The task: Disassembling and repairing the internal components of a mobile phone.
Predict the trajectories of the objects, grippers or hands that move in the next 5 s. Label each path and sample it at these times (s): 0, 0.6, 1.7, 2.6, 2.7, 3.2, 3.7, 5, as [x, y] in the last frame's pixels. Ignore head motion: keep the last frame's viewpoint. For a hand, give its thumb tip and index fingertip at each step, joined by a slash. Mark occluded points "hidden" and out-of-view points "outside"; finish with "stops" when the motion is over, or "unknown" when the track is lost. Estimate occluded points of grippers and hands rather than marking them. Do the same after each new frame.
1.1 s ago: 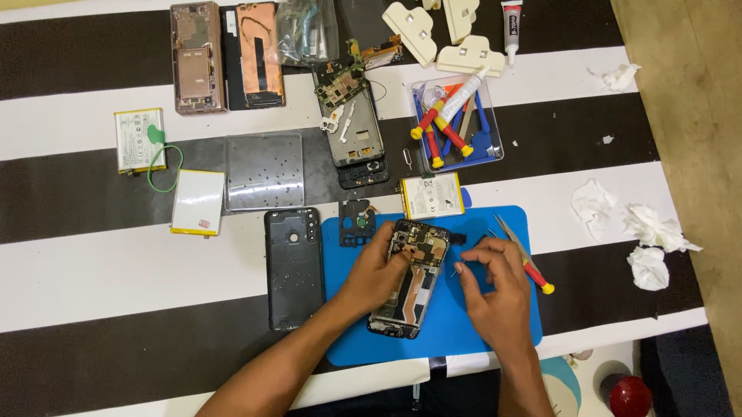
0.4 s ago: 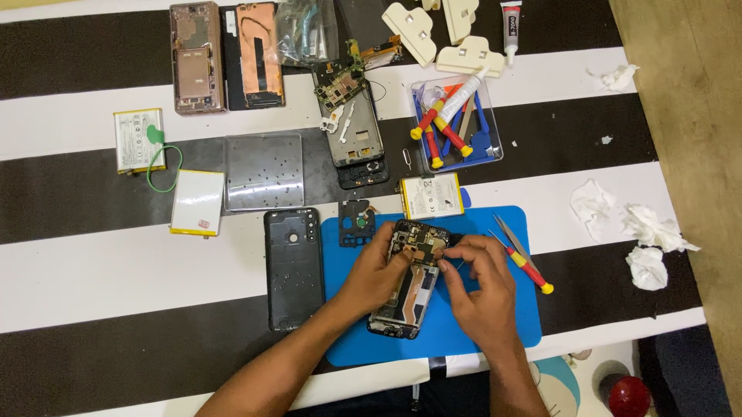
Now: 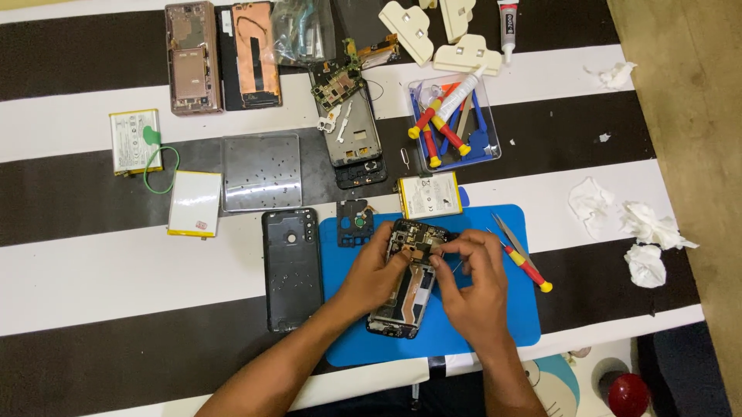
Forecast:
metal tweezers: [511, 239] [511, 239] [510, 239] [518, 235] [520, 239] [445, 262] stops
right hand: [434, 262]/[444, 251] [430, 251]/[453, 220] [505, 259]/[510, 253] [526, 249]/[526, 244] [523, 253]/[540, 228] [456, 274]/[454, 259] [457, 272]/[457, 259] [448, 267]/[445, 258]

